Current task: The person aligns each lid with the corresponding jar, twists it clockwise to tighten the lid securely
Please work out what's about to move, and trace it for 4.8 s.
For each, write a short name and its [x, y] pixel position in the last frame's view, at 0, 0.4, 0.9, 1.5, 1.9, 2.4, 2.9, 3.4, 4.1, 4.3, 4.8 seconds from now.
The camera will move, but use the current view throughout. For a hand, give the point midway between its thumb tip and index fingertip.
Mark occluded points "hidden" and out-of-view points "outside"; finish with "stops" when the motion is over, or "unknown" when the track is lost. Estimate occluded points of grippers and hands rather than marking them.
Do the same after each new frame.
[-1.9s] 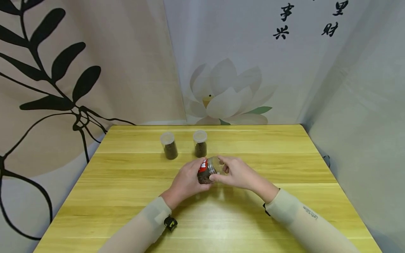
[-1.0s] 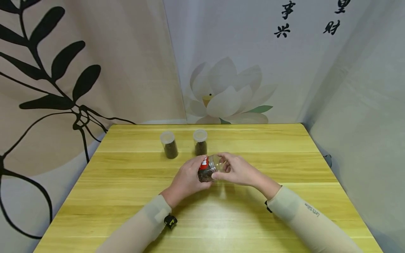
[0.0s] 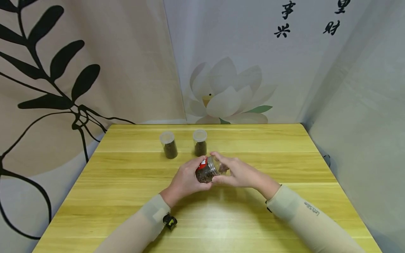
clear jar of dark contents with red label: [206, 170] [206, 169] [207, 172] [207, 169] [209, 170] [210, 171] [213, 171] [213, 171] [233, 153] [232, 147] [231, 147]
clear plastic jar lid: [218, 166] [219, 166] [220, 168] [220, 164] [220, 165] [220, 165] [223, 164] [222, 165] [234, 146] [234, 141] [232, 140]
left hand: [205, 170] [207, 170] [208, 173] [208, 170] [212, 172] [212, 172] [214, 170] [211, 169] [197, 173] stops
right hand: [207, 166] [210, 166] [212, 169] [211, 164] [212, 164] [212, 163] [213, 161] [214, 161] [227, 145] [227, 140] [226, 139]

